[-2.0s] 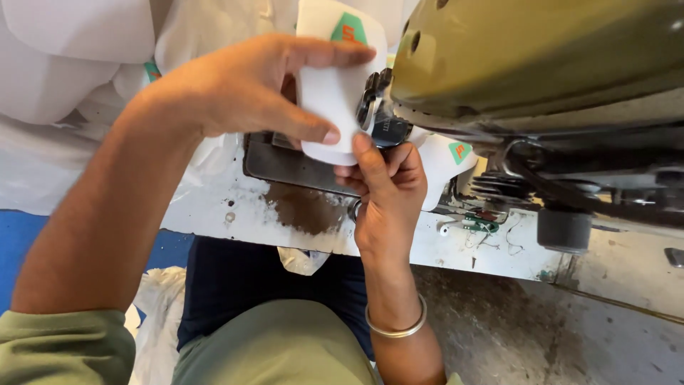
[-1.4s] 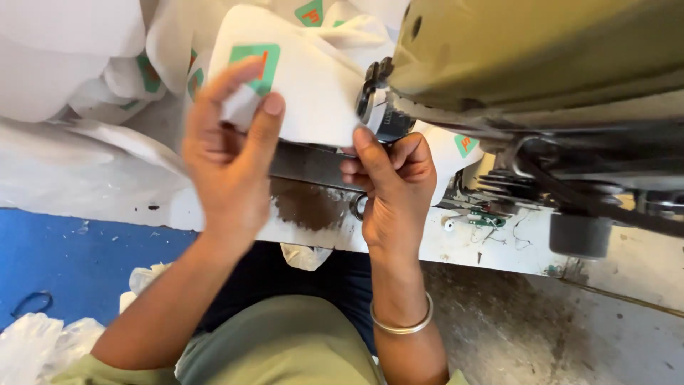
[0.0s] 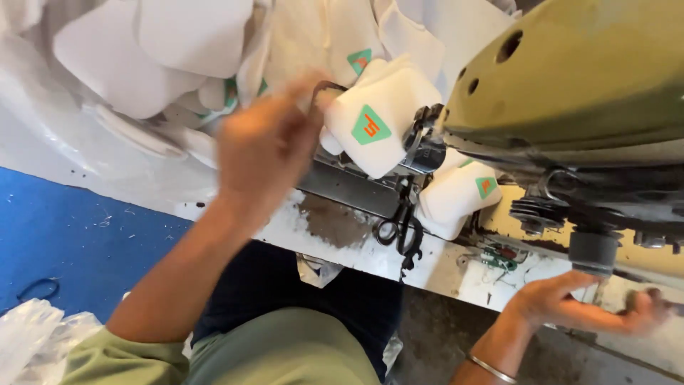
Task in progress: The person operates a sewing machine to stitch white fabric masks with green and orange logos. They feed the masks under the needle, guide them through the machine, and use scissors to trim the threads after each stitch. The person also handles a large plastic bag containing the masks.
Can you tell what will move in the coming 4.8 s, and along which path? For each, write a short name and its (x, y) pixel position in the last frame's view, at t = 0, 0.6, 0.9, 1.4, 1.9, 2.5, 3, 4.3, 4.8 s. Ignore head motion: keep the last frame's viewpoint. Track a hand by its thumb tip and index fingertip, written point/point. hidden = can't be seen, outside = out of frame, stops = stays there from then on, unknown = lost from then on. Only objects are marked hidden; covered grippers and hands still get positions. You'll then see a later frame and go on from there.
white fabric piece with green logo: (195, 32) (277, 224) (308, 252) (361, 195) (375, 142) (381, 122) (346, 105) (366, 111) (358, 120)
white fabric piece with green logo: (118, 62) (118, 62) (118, 62) (118, 62) (118, 62) (118, 62) (118, 62) (118, 62) (150, 87)
left hand: (322, 111)/(311, 95) (228, 220)/(247, 222) (304, 270)/(320, 237) (383, 254)/(397, 196) (370, 205)/(395, 124) (359, 177)/(401, 105) (373, 180)/(379, 112) (372, 145)/(375, 106) (104, 119)/(95, 89)
right hand: (603, 273)/(639, 290) (353, 241)/(325, 222) (343, 273)/(346, 234) (401, 202)/(401, 187) unknown

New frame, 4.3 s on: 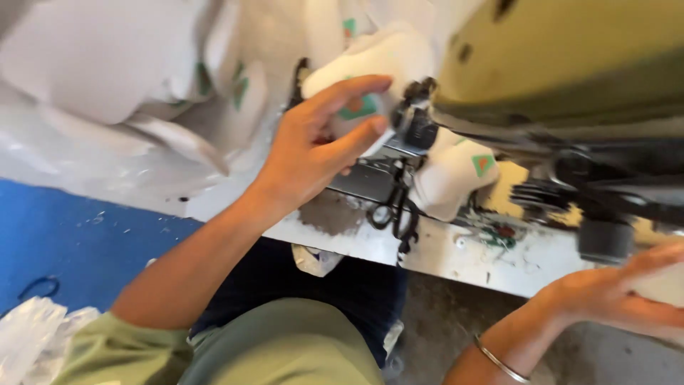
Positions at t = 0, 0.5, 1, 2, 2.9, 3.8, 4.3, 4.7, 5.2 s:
white fabric piece with green logo: (91, 59) (131, 65) (325, 244) (379, 126) (387, 81) (363, 139) (366, 112) (357, 114) (357, 114)
white fabric piece with green logo: (180, 142) (180, 142) (180, 142) (180, 142) (180, 142) (180, 142) (180, 142) (180, 142) (292, 274)
left hand: (375, 125)/(379, 82) (85, 100)/(72, 67) (281, 249)/(289, 221) (376, 193)/(406, 112) (374, 138)/(413, 65) (367, 196)/(369, 164) (378, 151)/(379, 112) (273, 172)/(284, 122) (213, 291)/(220, 306)
right hand: (659, 254)/outside (541, 240)/(554, 244) (359, 247)/(351, 226) unknown

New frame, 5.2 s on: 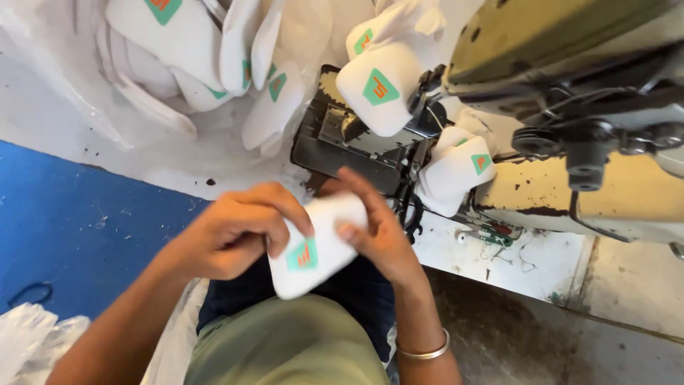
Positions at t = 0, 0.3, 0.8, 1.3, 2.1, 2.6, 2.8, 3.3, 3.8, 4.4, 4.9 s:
white fabric piece with green logo: (315, 244) (336, 213) (369, 217) (387, 141) (403, 104) (374, 76) (373, 80) (388, 114) (413, 83) (390, 86) (390, 86)
white fabric piece with green logo: hidden hidden hidden hidden hidden hidden hidden hidden hidden (254, 63) (302, 210)
left hand: (256, 239)/(266, 247) (270, 199)/(282, 162) (384, 257)/(403, 209) (427, 185)/(427, 112) (404, 142)/(441, 81) (409, 119)/(402, 59) (381, 110)/(372, 75) (398, 166)/(395, 133) (412, 108)/(418, 82) (237, 106)/(196, 48) (307, 195)/(264, 131)
right hand: (351, 226)/(352, 178) (355, 229)/(363, 210) (410, 218)/(404, 208) (453, 147)/(473, 156) (434, 155)/(438, 169) (431, 128)/(442, 152) (426, 127)/(444, 151) (427, 135)/(447, 153) unknown

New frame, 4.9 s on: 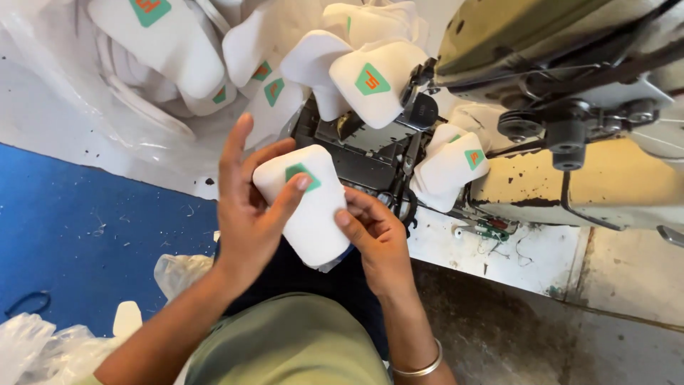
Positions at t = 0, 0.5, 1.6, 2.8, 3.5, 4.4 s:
white fabric piece with green logo: (305, 205) (335, 199) (392, 107) (380, 73) (386, 123) (394, 79)
left hand: (310, 189)/(269, 128) (350, 239)/(360, 190) (396, 159)/(418, 87) (417, 131)/(414, 61) (397, 171)/(391, 139) (387, 139)/(383, 104)
right hand: (344, 216)/(340, 191) (364, 239)/(365, 209) unknown

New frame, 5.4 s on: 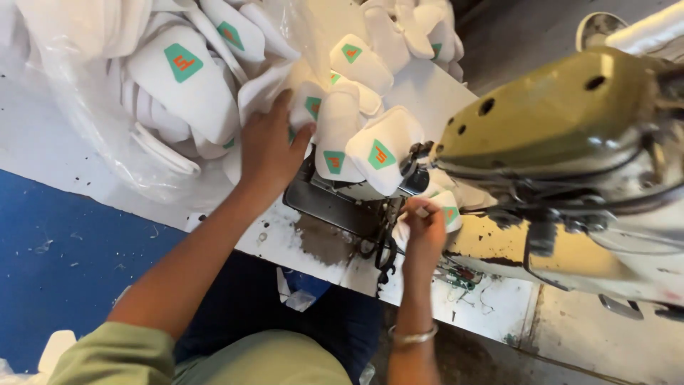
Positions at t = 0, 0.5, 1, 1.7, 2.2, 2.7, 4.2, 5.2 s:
white fabric piece with green logo: hidden (282, 99) (324, 237) (328, 270) (362, 249) (390, 198) (372, 165) (402, 171)
left hand: (312, 130)/(291, 92) (306, 120)/(313, 95) (301, 254)/(305, 243) (325, 280)/(343, 250) (370, 307)/(391, 256) (394, 247)/(407, 185) (372, 188)/(363, 155) (405, 195)/(405, 168)
right hand: (410, 205)/(413, 201) (363, 274)/(366, 268) (328, 276)/(322, 246) (349, 286)/(340, 268) (389, 265)/(388, 242) (510, 260)/(544, 265) (408, 203)/(424, 222) unknown

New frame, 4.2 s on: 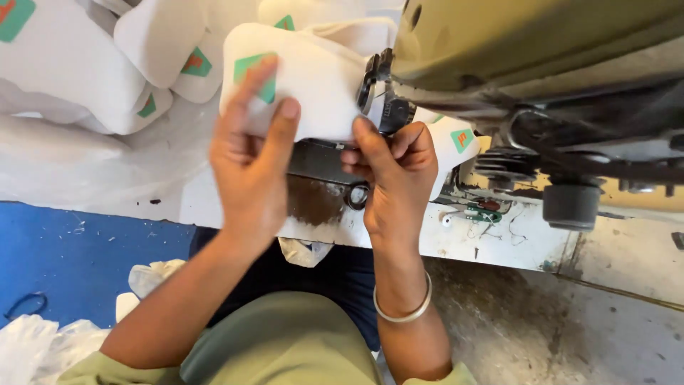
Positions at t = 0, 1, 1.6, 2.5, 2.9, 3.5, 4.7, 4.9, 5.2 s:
white fabric piece with green logo: (294, 86) (335, 84) (305, 85) (305, 85) (305, 85) (305, 85) hidden hidden hidden
white fabric piece with green logo: (160, 37) (160, 37) (168, 101) (312, 219) (329, 148) (318, 124) (296, 94) (306, 129) (319, 113)
left hand: (299, 121)/(281, 73) (346, 122)/(345, 79) (98, 155)/(103, 133) (316, 273)/(332, 236) (368, 210)/(352, 131) (328, 194)/(345, 105) (291, 121)/(269, 82) (321, 187)/(313, 152) (344, 179)/(335, 132)

